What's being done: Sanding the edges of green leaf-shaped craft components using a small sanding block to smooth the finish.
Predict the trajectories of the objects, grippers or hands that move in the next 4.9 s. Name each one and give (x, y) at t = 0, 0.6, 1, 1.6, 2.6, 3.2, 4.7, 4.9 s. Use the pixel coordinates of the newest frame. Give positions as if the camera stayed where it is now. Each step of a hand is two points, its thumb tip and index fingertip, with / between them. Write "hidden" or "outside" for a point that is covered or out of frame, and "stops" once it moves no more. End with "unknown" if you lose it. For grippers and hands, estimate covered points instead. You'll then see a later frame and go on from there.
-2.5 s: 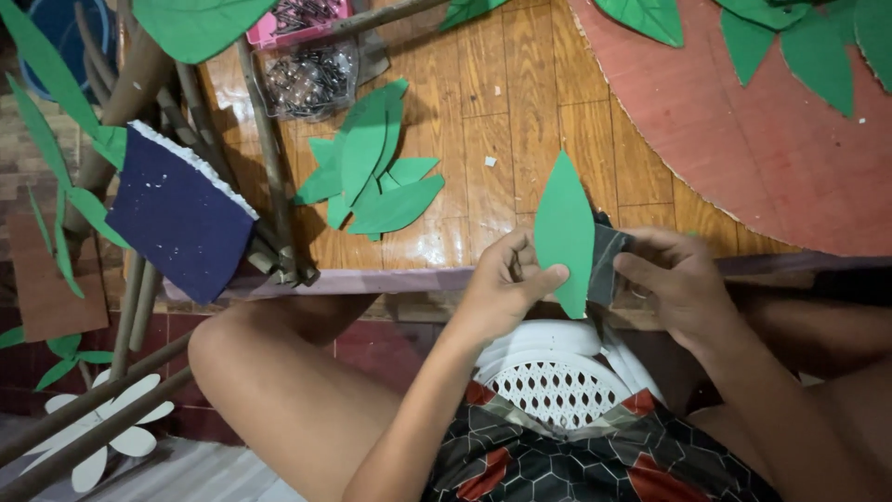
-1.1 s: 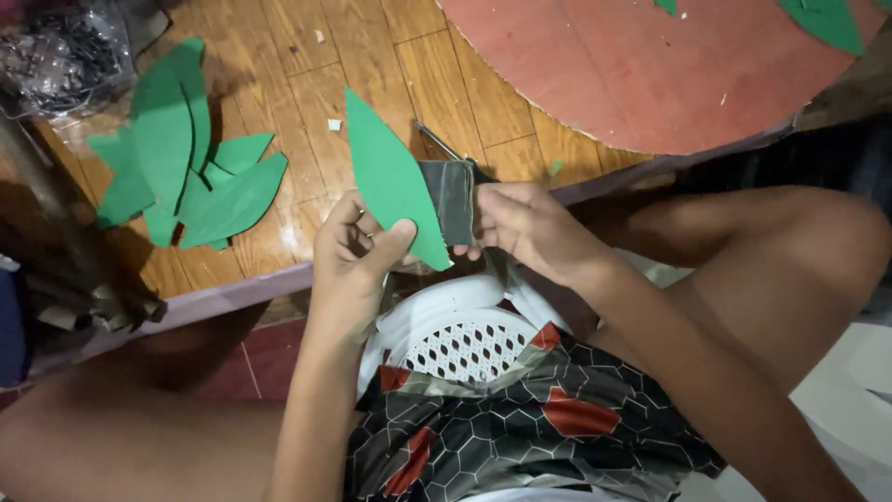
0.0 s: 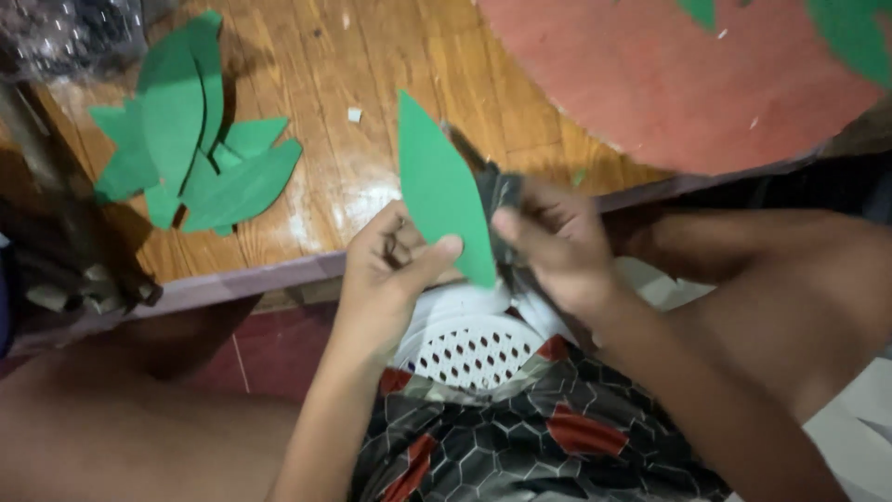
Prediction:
green leaf cutout: (443, 190) (428, 202) (436, 211) (442, 218) (439, 254) (440, 228) (436, 228) (430, 214)
small dark sanding block: (505, 220) (439, 246) (395, 277) (415, 280) (441, 205) (435, 229) (434, 247) (420, 251)
left hand: (448, 243)/(439, 220) (409, 211)/(434, 211) (417, 210)/(429, 233) (433, 207)/(443, 244) (441, 235)/(433, 270) (436, 234)/(443, 258) (425, 221)/(433, 241) (423, 214)/(432, 233)
right hand: (500, 221)/(506, 223) (453, 251)/(428, 253) (414, 284)/(382, 272) (449, 288)/(423, 278) (455, 258)/(434, 230) (442, 272)/(441, 262) (456, 307)/(423, 269) (430, 289)/(410, 273)

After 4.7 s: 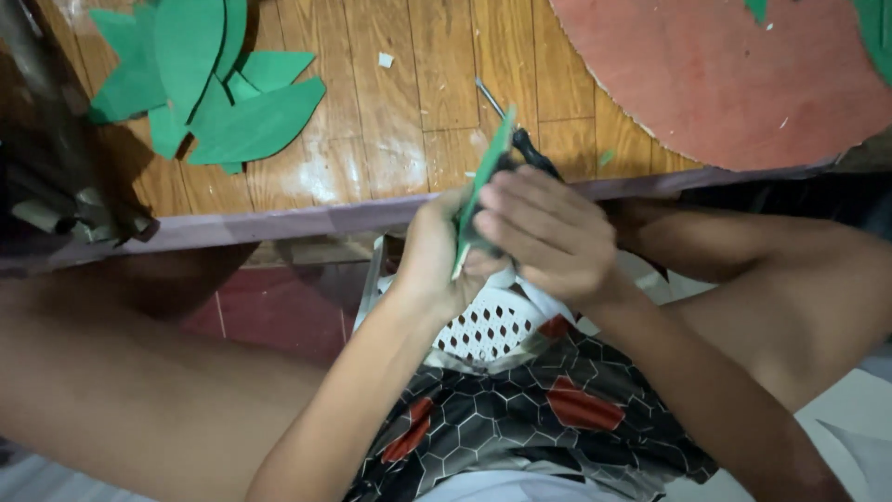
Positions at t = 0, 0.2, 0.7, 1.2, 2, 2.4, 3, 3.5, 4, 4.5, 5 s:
green leaf cutout: (481, 190) (475, 175) (460, 183) (487, 198) (481, 188) (467, 231) (454, 243) (465, 211) (453, 244) (473, 293) (423, 196)
small dark sanding block: (491, 206) (479, 208) (471, 239) (489, 185) (466, 226) (479, 194) (490, 213) (500, 210) (520, 206) (530, 284) (491, 233)
left hand: (468, 181)/(477, 203) (465, 174)/(475, 194) (441, 163)/(473, 193) (478, 166)/(493, 207) (462, 205)/(477, 226) (465, 190)/(473, 222) (457, 199)/(497, 216) (465, 194)/(490, 220) (448, 202)/(460, 241) (460, 260)/(487, 286) (399, 179)/(431, 206)
right hand: (510, 271)/(473, 229) (489, 249)/(462, 231) (498, 242)/(459, 243) (499, 245)/(481, 211) (477, 264)/(458, 246) (471, 252)/(469, 218) (487, 252)/(473, 224) (497, 256)/(482, 217) (527, 228)/(510, 206) (531, 325)/(520, 289) (511, 275)/(469, 242)

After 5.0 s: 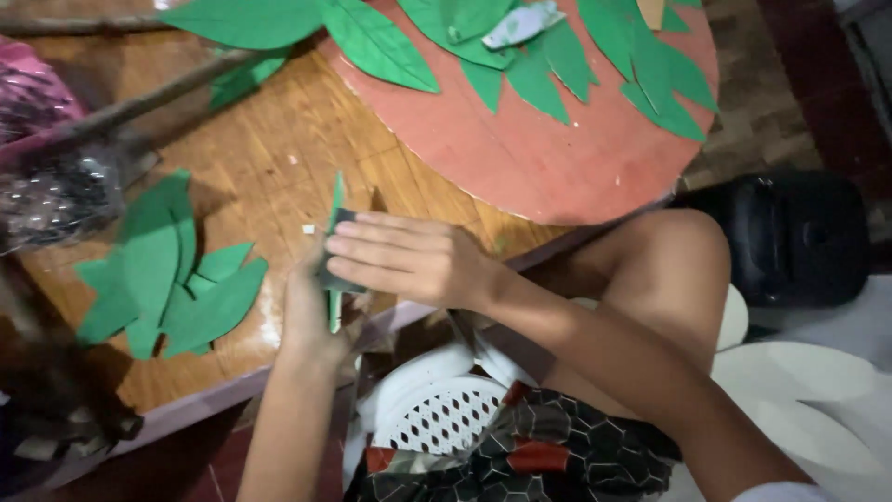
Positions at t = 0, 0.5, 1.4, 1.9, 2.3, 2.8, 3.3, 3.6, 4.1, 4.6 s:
green leaf cutout: (334, 251) (327, 244) (367, 259) (377, 259) (373, 271) (363, 264) (387, 261) (387, 278) (397, 285) (396, 285)
small dark sanding block: (341, 252) (319, 227) (371, 252) (369, 288) (394, 268) (410, 238) (382, 265) (390, 233) (398, 248) (399, 233)
left hand: (309, 242)/(344, 258) (310, 234)/(338, 246) (349, 228)/(371, 256) (362, 255)/(385, 272) (349, 241)/(381, 238) (345, 231)/(376, 234) (375, 241)/(409, 256) (379, 232)/(395, 260) (386, 236)/(407, 263) (380, 237)/(395, 251)
right hand: (363, 278)/(330, 264) (344, 271)/(311, 245) (394, 251)/(367, 254) (396, 316)/(368, 319) (404, 286)/(389, 283) (426, 278)/(394, 248) (404, 252)/(367, 245) (399, 279)/(378, 242) (405, 260)/(391, 260) (404, 226)/(408, 226)

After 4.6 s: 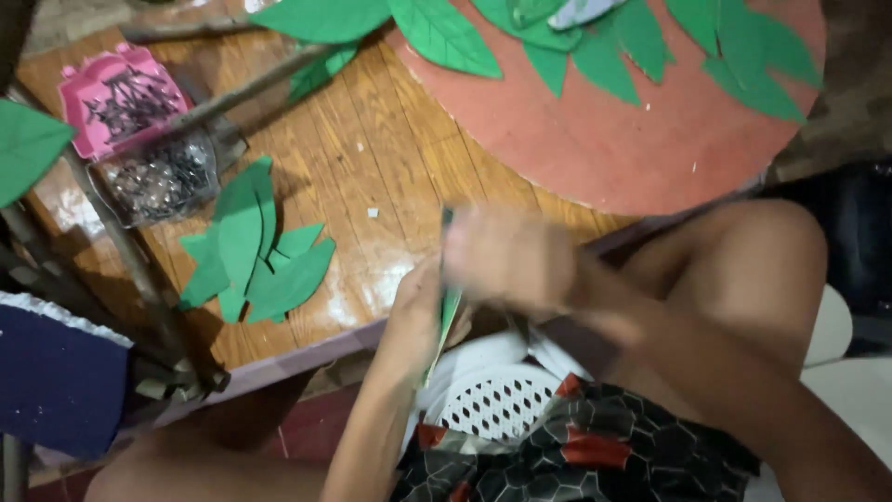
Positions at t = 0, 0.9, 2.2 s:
green leaf cutout: (449, 300) (445, 278) (426, 277)
small dark sanding block: (453, 251) (427, 346) (414, 359)
left hand: (436, 254)/(449, 268) (444, 263)/(454, 251) (418, 261)/(428, 273)
right hand: (458, 244)/(462, 244) (436, 334)/(420, 349) (430, 358)/(408, 368)

